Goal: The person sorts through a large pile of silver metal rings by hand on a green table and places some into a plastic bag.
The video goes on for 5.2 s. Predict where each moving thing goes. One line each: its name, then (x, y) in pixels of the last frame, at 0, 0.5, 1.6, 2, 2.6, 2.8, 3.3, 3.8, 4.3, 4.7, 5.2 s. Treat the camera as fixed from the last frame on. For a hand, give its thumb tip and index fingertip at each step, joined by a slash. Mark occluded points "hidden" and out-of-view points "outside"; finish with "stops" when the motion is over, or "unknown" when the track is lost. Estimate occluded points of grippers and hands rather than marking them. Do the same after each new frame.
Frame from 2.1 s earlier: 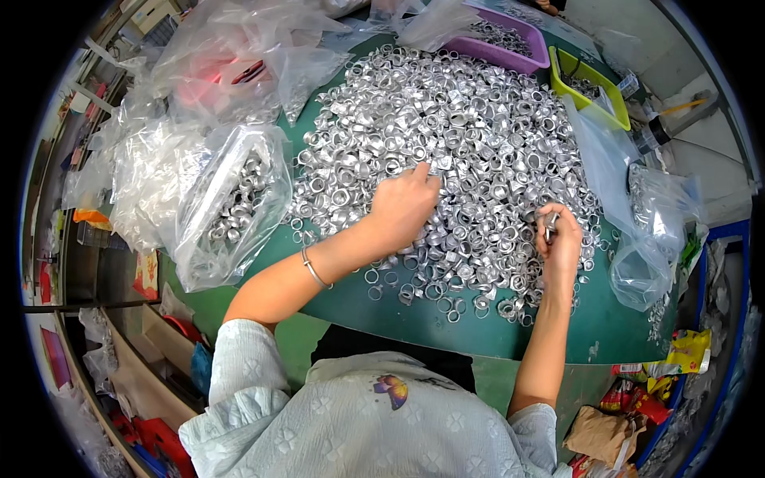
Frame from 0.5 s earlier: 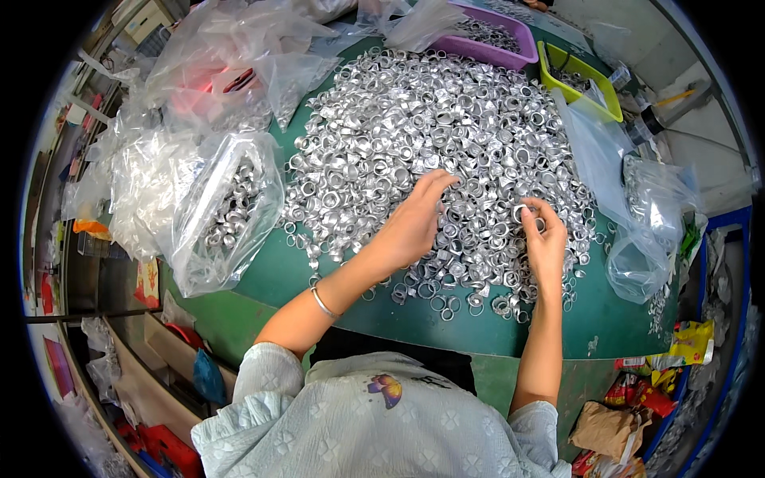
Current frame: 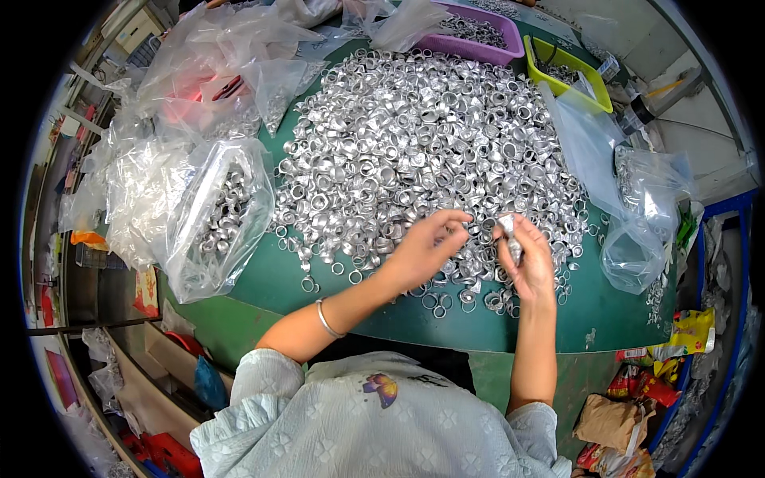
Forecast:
handful of silver rings: hidden hidden hidden hidden (459, 254) (448, 269) (439, 309) (451, 292) (461, 308) stops
small bunch of silver rings: (510, 237) hidden hidden hidden (488, 257) (481, 271) hidden hidden hidden hidden hidden
left hand: (463, 243)/(469, 221) (439, 259)/(465, 275) (402, 258)/(407, 237) (445, 220)/(456, 204) (453, 252)/(463, 246) (453, 271)/(464, 260) (440, 280)/(459, 294) (459, 280)/(470, 280) (478, 280)/(488, 297) (470, 277)/(486, 299) (473, 287)/(490, 298)
right hand: (514, 219)/(501, 218) (432, 295)/(432, 273) (462, 239)/(464, 236) (485, 243)/(489, 238) (507, 248)/(482, 250) (501, 262)/(479, 265) (436, 328)/(440, 314) (500, 268)/(509, 263) (500, 299)/(497, 296) (507, 281)/(516, 275) (512, 275)/(520, 269)

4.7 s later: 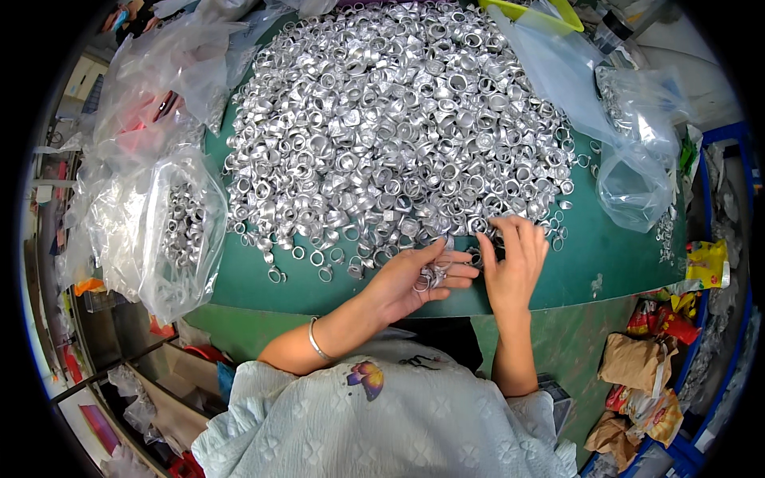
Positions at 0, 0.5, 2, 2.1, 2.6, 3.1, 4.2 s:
handful of silver rings: (430, 277) (435, 280) (441, 277) (439, 278) (444, 282) (432, 260) (420, 275)
silver ring: hidden hidden (482, 296) (476, 300) (460, 294) (476, 265) (473, 265)
left hand: (440, 237)/(465, 258) (443, 249)/(468, 258) (443, 303)/(464, 249) (443, 308)/(465, 248) (440, 309)/(467, 245) (414, 239)/(442, 211) (415, 265)/(441, 238)
right hand: (486, 235)/(494, 226) (491, 226)/(497, 219) (476, 287)/(474, 288) (469, 288)/(466, 287) (456, 285)/(455, 275) (469, 257)/(454, 259) (471, 251)/(455, 251)

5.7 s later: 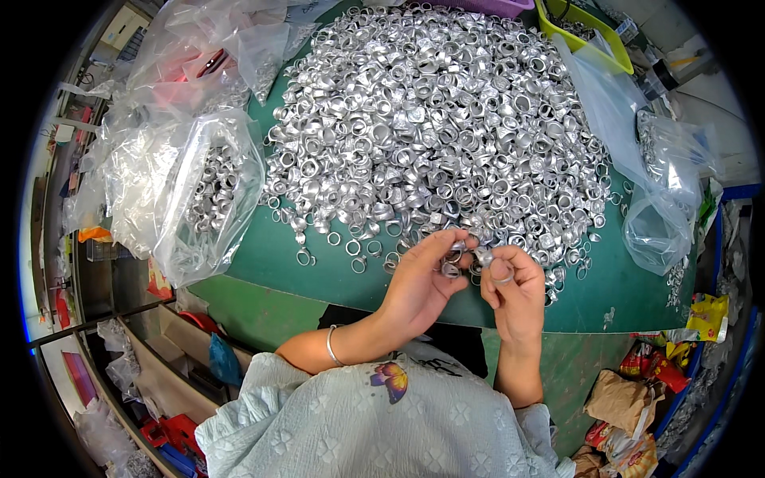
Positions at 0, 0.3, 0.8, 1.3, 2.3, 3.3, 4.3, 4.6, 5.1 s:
handful of silver rings: (453, 261) (432, 267) (436, 275) (445, 288) (439, 292) (445, 284) (450, 280) (447, 278) hidden
silver ring: (501, 272) (490, 292) (504, 291) (480, 312) (486, 308) (526, 208) hidden hidden hidden
few silver rings: hidden hidden hidden hidden hidden hidden (509, 290) (495, 280) (549, 242)
left hand: (449, 235)/(467, 230) (462, 282)/(463, 275) (459, 283)/(463, 278) (467, 300)/(479, 292) (463, 306)/(470, 293) (461, 288)/(477, 291) (460, 292)/(478, 238) (457, 296)/(477, 239) (430, 202)/(447, 181)
right hand: (494, 265)/(487, 259) (477, 284)/(476, 278) (494, 283)/(497, 271) (467, 310)/(474, 310) (481, 301)/(488, 288) (533, 230)/(536, 207) (481, 294)/(484, 269) (509, 273)/(498, 268) (541, 230)/(536, 229)

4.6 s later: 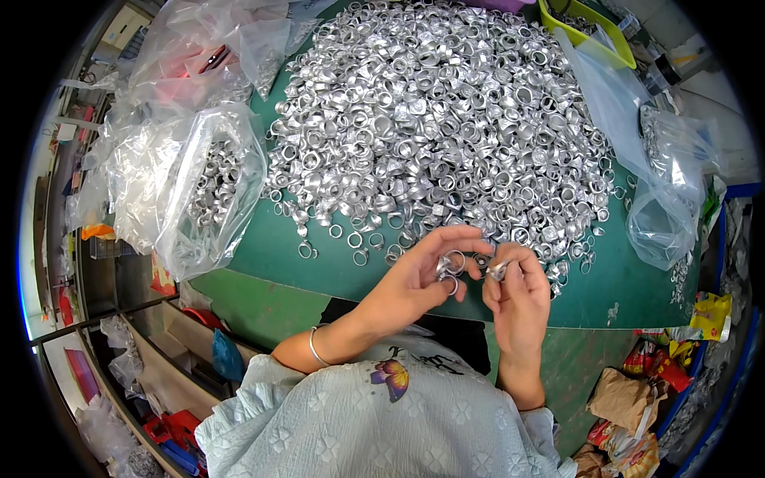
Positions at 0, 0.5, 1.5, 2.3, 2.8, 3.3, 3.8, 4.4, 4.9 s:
handful of silver rings: (448, 269) hidden hidden hidden hidden hidden hidden hidden (551, 162)
few silver rings: (497, 271) (552, 234) (534, 243) (579, 249) (539, 285) (598, 257) (583, 234) (593, 253) (601, 269)
left hand: (459, 288)/(479, 230) (432, 194)/(449, 172) (488, 232)/(493, 209) (506, 233)/(520, 216) (483, 257)/(507, 241) (507, 218)/(530, 205) (562, 220)/(564, 215) (555, 190)/(563, 186) (557, 174)/(558, 169)
right hand: (511, 264)/(501, 259) (544, 222)/(539, 222) (531, 248)/(539, 245) (571, 250)/(573, 249) (516, 271)/(522, 261) (595, 235)/(587, 243) (579, 223)/(591, 221) (573, 220)/(582, 204) (610, 258)/(605, 246)

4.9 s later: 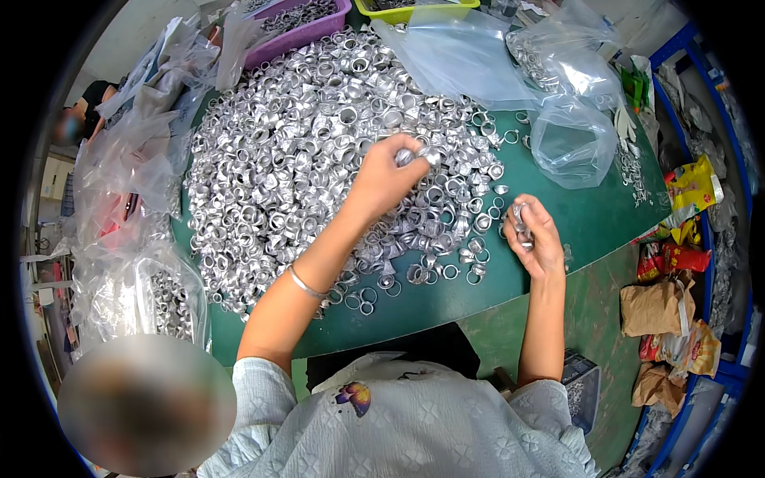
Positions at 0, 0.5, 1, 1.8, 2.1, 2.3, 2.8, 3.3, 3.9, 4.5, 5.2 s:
handful of silver rings: (409, 157) (395, 260) hidden hidden hidden hidden hidden hidden hidden hidden hidden
few silver rings: (521, 225) (484, 249) (411, 317) hidden hidden hidden hidden hidden hidden hidden hidden
small bunch of silver rings: hidden hidden hidden hidden hidden hidden hidden (472, 271) (500, 259) (525, 249) hidden
left hand: (421, 164)/(420, 158) (386, 242)/(416, 242) (391, 294)/(415, 291) (149, 315)/(143, 313) (161, 296)/(157, 297) (191, 297)/(179, 288) (369, 303)/(365, 285) (380, 306)/(370, 285) (392, 304)/(390, 278) (455, 269)/(456, 260) (393, 223)/(391, 202)
right hand: (525, 209)/(514, 199) (477, 250)/(484, 245) (403, 318)/(397, 310) (439, 277)/(438, 274) (433, 293)/(431, 271) (425, 282)/(422, 267) (412, 286)/(411, 276) (419, 284)/(422, 278) (471, 274)/(474, 268) (529, 253)/(529, 236) (436, 233)/(442, 214)

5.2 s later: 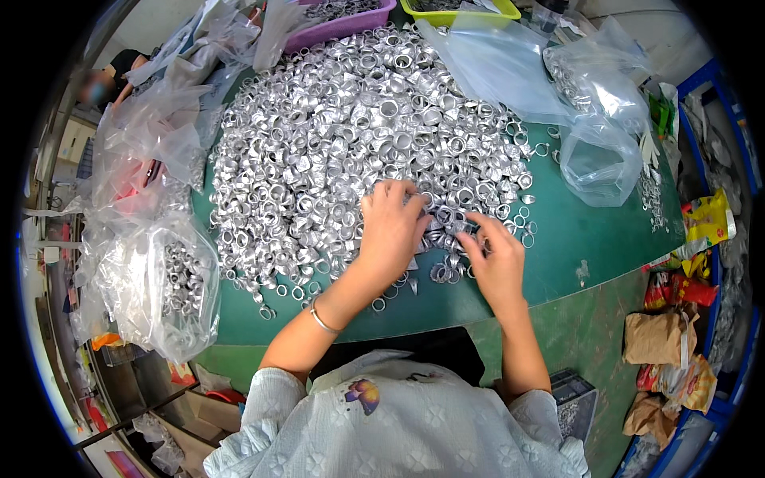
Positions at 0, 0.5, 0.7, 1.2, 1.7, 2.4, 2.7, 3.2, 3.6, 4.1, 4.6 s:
small bunch of silver rings: hidden hidden hidden hidden hidden hidden hidden hidden (402, 288) (448, 276) hidden
left hand: (422, 219)/(423, 198) (389, 237)/(392, 215) (388, 231)/(388, 206) (394, 223)/(390, 200) (382, 251)/(389, 217) (347, 285)/(348, 260) (352, 281)/(337, 254) (355, 273)/(347, 257) (378, 288)/(378, 277) (420, 291)/(437, 253) (392, 276)/(403, 251)
right hand: (463, 234)/(471, 216) (447, 237)/(452, 216) (459, 231)/(465, 228) (432, 230)/(439, 219) (451, 221)/(450, 222) (424, 233)/(423, 224) (384, 268)/(388, 245) (373, 283)/(376, 270) (405, 256)/(399, 265) (460, 253)/(451, 252) (620, 139)/(615, 128)

